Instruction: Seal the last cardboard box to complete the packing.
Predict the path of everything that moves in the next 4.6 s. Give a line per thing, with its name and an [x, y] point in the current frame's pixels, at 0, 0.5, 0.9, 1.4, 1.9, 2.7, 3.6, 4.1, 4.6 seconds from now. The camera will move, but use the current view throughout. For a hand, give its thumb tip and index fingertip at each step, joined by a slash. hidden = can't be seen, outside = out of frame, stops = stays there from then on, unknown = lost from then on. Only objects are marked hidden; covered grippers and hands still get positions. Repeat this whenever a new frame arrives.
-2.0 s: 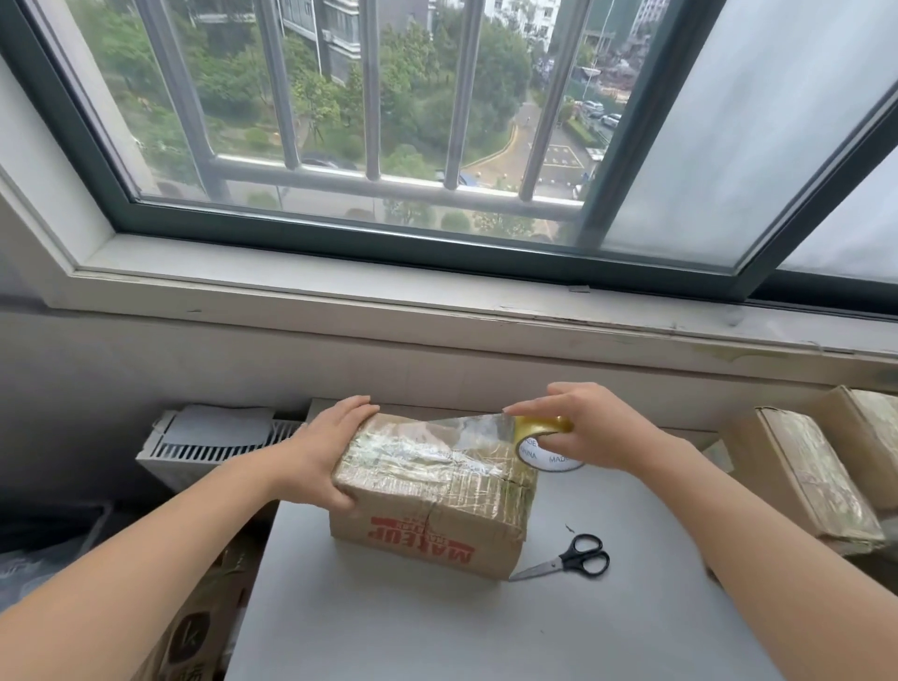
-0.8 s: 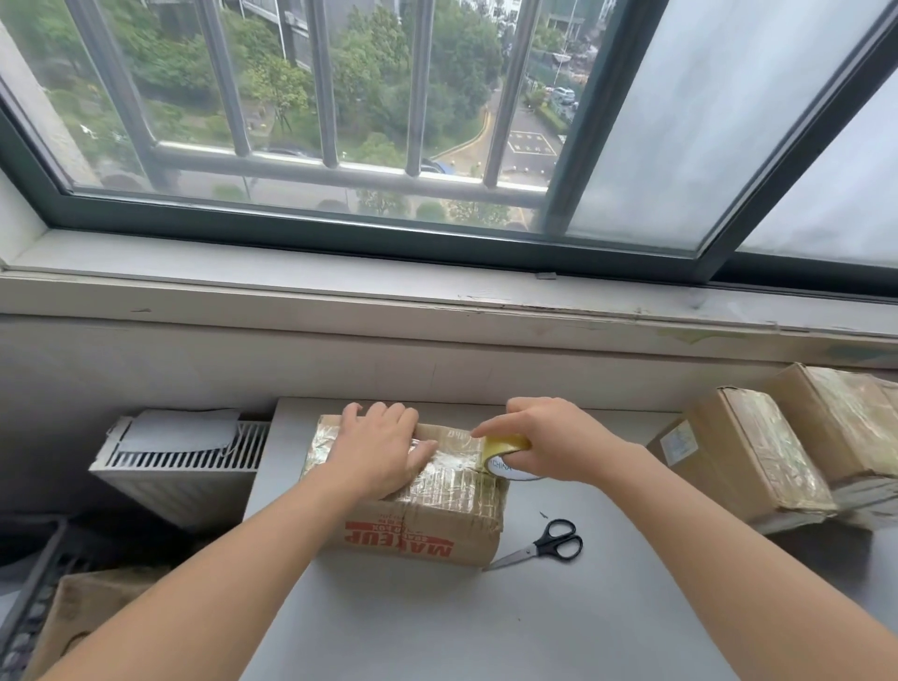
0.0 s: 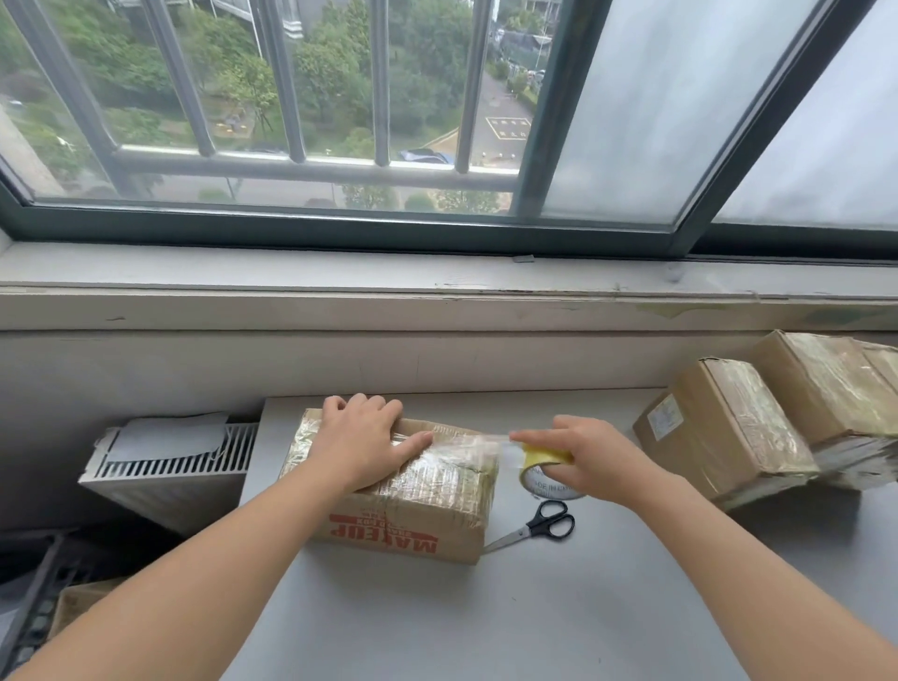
taped cardboard box with red lettering: [396, 489] [398, 478] [472, 462] [452, 457] [453, 437] [448, 438] [450, 449] [456, 460] [452, 460]
roll of clear yellowish tape: [551, 472] [563, 467] [532, 376] [429, 338] [428, 302] [457, 319] [492, 389] [506, 401] [509, 420]
left hand: [429, 432]/[392, 432] [470, 551]/[499, 419] [431, 471]/[464, 340] [451, 401]/[436, 366] [469, 364]/[436, 360] [450, 354]/[430, 376] [442, 364]/[438, 332] [447, 373]/[455, 345] [445, 374]/[455, 346]
right hand: [547, 462]/[508, 435] [550, 454]/[517, 426] [514, 364]/[495, 326] [401, 320]/[391, 304] [387, 278]/[411, 283] [412, 317]/[432, 309] [435, 371]/[458, 374] [447, 375]/[466, 380] [472, 386]/[458, 361]

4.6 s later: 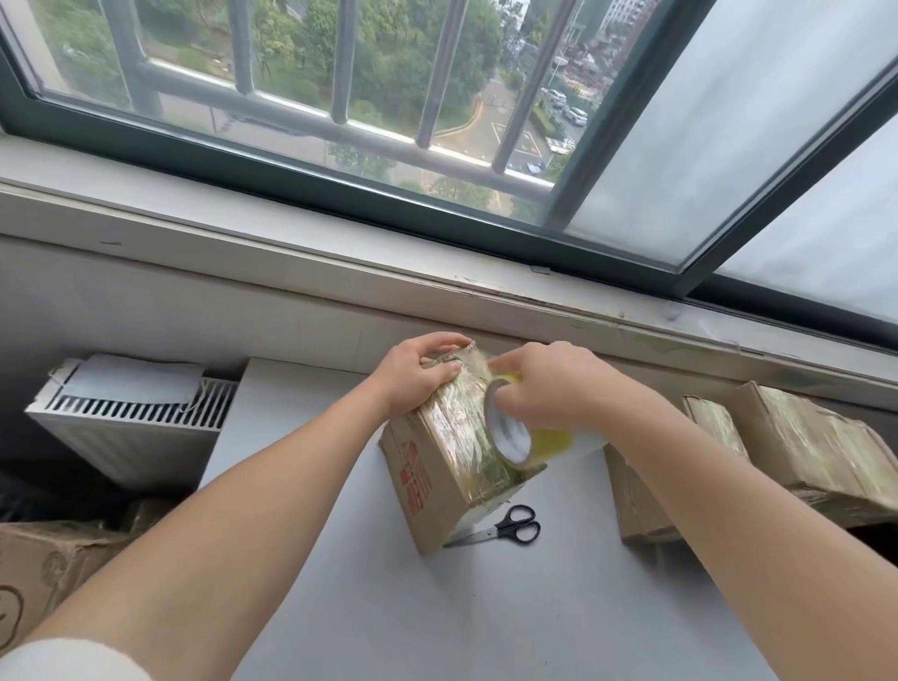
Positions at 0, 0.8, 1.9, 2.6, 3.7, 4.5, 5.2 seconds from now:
taped cardboard box with red lettering: [452, 452] [465, 463] [474, 476] [483, 480] [473, 487] stops
roll of clear yellowish tape: [523, 423] [547, 543] [530, 598] [534, 595] [535, 591] [525, 584] [514, 586]
left hand: [457, 367]/[474, 342] [471, 381]/[493, 358] [486, 386]/[508, 374] [520, 428]/[536, 395] [546, 459]/[521, 382] [511, 437]/[510, 392] [527, 469]/[523, 399]
right hand: [497, 384]/[480, 357] [534, 489]/[522, 426] [520, 547]/[529, 459] [527, 547]/[530, 457] [521, 539]/[527, 460] [507, 542]/[525, 450] [486, 603]/[529, 503]

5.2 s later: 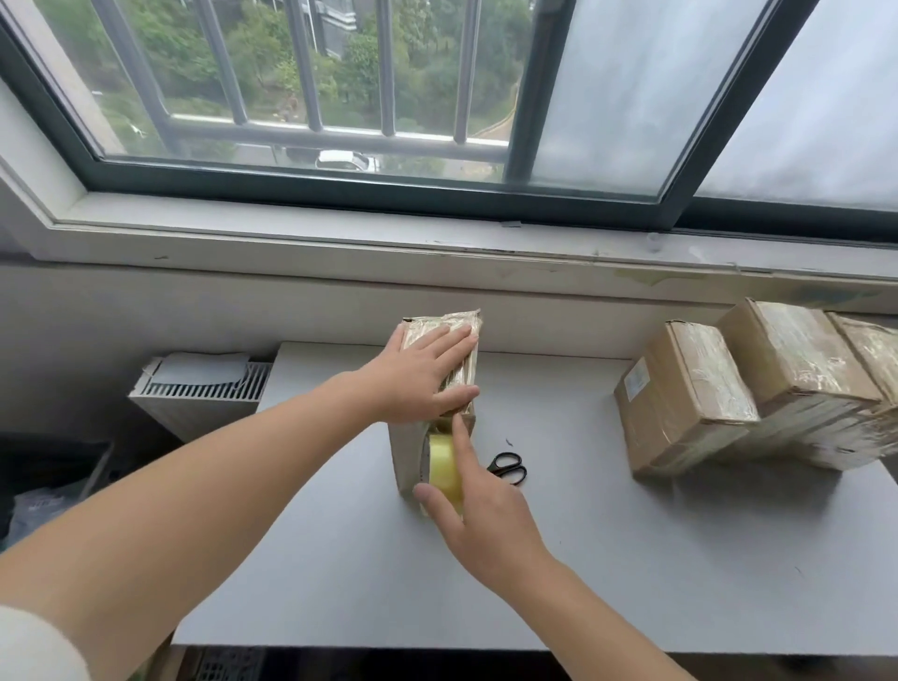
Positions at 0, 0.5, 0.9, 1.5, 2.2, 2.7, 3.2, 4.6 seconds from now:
taped cardboard box with red lettering: [432, 407] [449, 411] [460, 409] [462, 417] [414, 434] stops
roll of clear yellowish tape: [443, 468] [438, 467] [432, 470] [430, 471] [417, 464] [401, 470] [409, 454] [405, 455]
black-handled scissors: [502, 470] [502, 470] [502, 470] [502, 470] [502, 470] [502, 470] [482, 480] [525, 483]
left hand: [473, 385]/[473, 330] [477, 360]/[472, 324] [470, 338]/[463, 322] [465, 381]/[470, 325] [412, 428]/[406, 431] [406, 427]/[401, 422] [413, 420]/[413, 415] [417, 418]/[424, 420]
right hand: [418, 479]/[457, 402] [414, 489]/[452, 408] [412, 490]/[448, 412] [412, 493]/[449, 412] [397, 483]/[433, 404] [437, 454]/[436, 413] [519, 484]/[499, 461] [506, 518]/[522, 535]

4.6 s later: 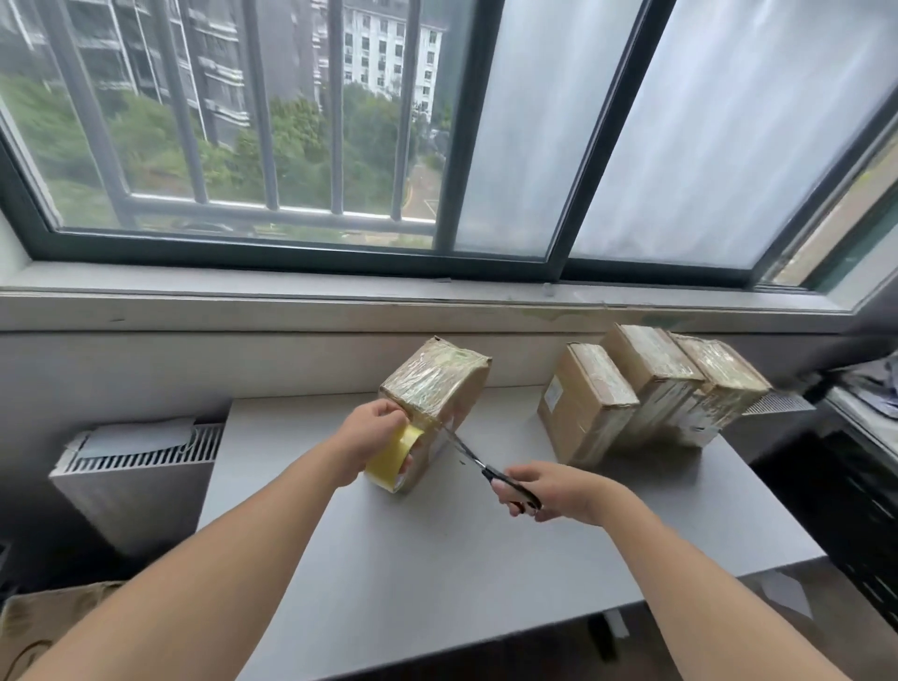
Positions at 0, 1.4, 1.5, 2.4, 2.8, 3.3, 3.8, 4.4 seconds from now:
taped cardboard box with red lettering: [435, 402] [435, 402] [435, 402] [435, 402] [435, 402] [440, 380] [439, 381] [432, 393]
roll of clear yellowish tape: [396, 455] [377, 453] [374, 455] [348, 478] [358, 453] [379, 353] [389, 342] [405, 330]
black-handled scissors: [490, 472] [448, 453] [446, 454] [442, 526] [431, 565] stops
left hand: [403, 423]/[408, 424] [386, 418]/[389, 429] [385, 420]/[386, 429] [368, 441]/[365, 448] [385, 412]/[385, 426] [397, 320]/[401, 333] [407, 312]/[409, 323] [421, 301]/[429, 312]
right hand: [488, 481]/[499, 499] [429, 453]/[466, 461] [429, 456]/[466, 464] [437, 544]/[469, 538] [454, 525]/[465, 538] [431, 348]/[441, 320] [434, 357]/[430, 339] [442, 288]/[440, 313]

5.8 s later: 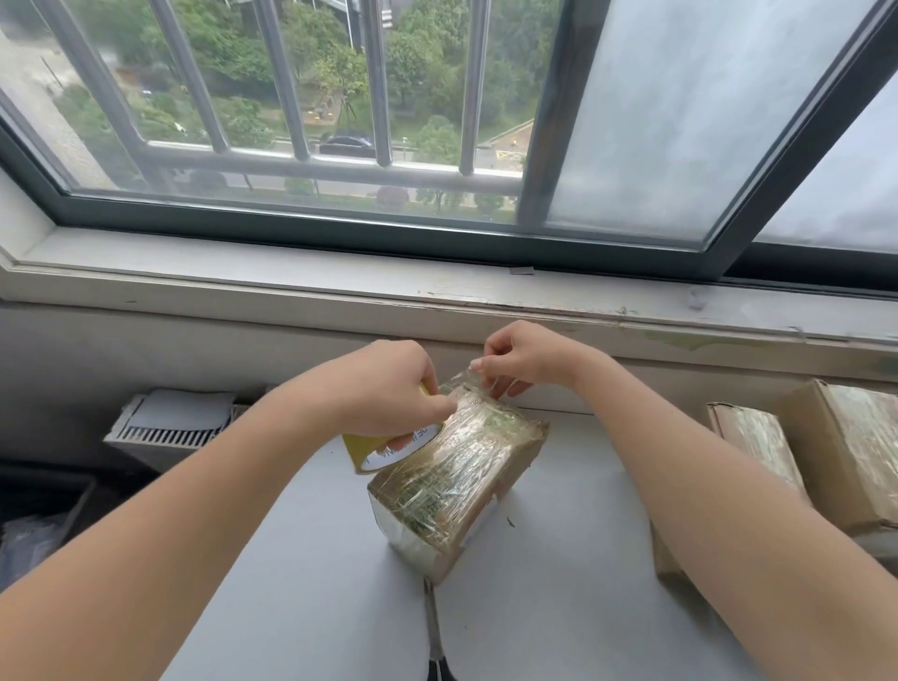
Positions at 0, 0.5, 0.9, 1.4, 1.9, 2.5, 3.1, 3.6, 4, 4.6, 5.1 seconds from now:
taped cardboard box with red lettering: [455, 477] [455, 477] [451, 477] [444, 489] [441, 498] [439, 503] [438, 515] [437, 528] [431, 525] [420, 547] [420, 552]
roll of clear yellowish tape: [393, 437] [390, 443] [394, 447] [395, 459] [392, 464] [393, 462] [342, 538] [355, 607] [373, 593] [364, 588] [366, 581]
left hand: [451, 395]/[429, 419] [433, 399]/[416, 425] [440, 401]/[421, 426] [447, 415]/[424, 434] [443, 413]/[420, 436] [443, 414]/[418, 437] [398, 489]/[398, 480] [391, 563]/[400, 527] [390, 581]/[404, 519] [376, 590]/[406, 531] [379, 582]/[404, 526]
right hand: [472, 365]/[493, 376] [464, 374]/[489, 387] [466, 375]/[488, 387] [482, 398]/[459, 371] [471, 405]/[455, 389] [473, 413]/[445, 396] [468, 423]/[436, 399] [462, 427]/[429, 405] [456, 428]/[434, 404] [400, 482]/[414, 441] [410, 443]/[454, 404]

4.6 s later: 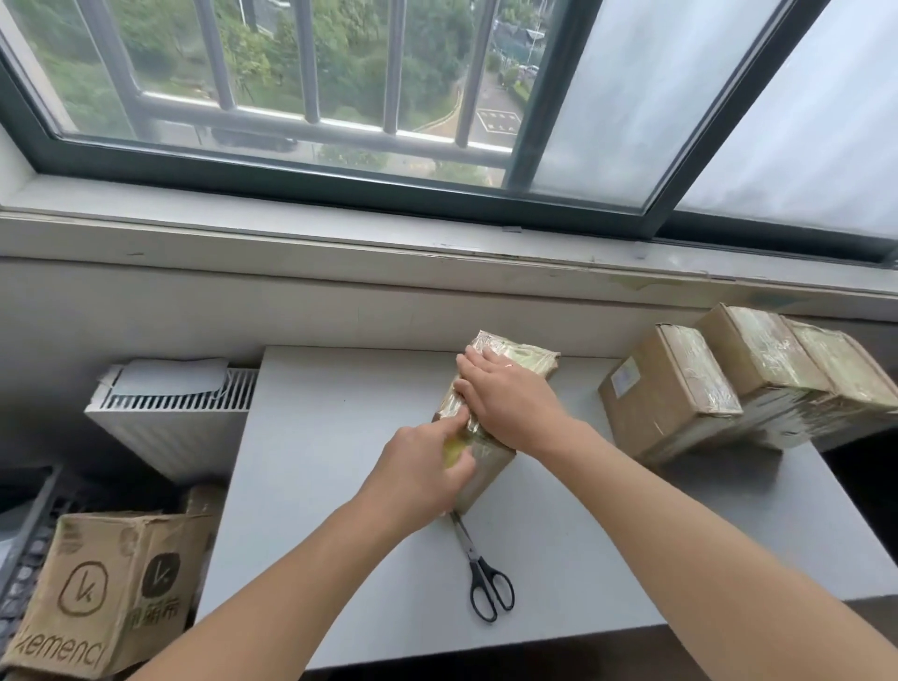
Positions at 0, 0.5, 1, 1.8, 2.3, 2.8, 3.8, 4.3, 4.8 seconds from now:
taped cardboard box with red lettering: [491, 418] [487, 428] [484, 416] [487, 422] [486, 427] [492, 429] [488, 429] [489, 440] [408, 414]
roll of clear yellowish tape: [453, 452] [450, 451] [448, 440] [450, 446] [414, 501] [430, 480] [420, 485] [418, 480] [369, 382]
left hand: [467, 448]/[478, 409] [465, 445]/[472, 410] [461, 433]/[470, 398] [463, 441]/[474, 405] [434, 447]/[422, 447] [448, 443]/[440, 447] [449, 433]/[422, 442] [446, 451]/[430, 452] [393, 345]/[360, 372]
right hand: [460, 381]/[459, 355] [460, 354]/[483, 327] [499, 363]/[527, 337] [503, 354]/[510, 324] [465, 366]/[469, 340] [460, 373]/[466, 347] [440, 412]/[455, 360] [482, 518]/[417, 396] [455, 428]/[448, 324]

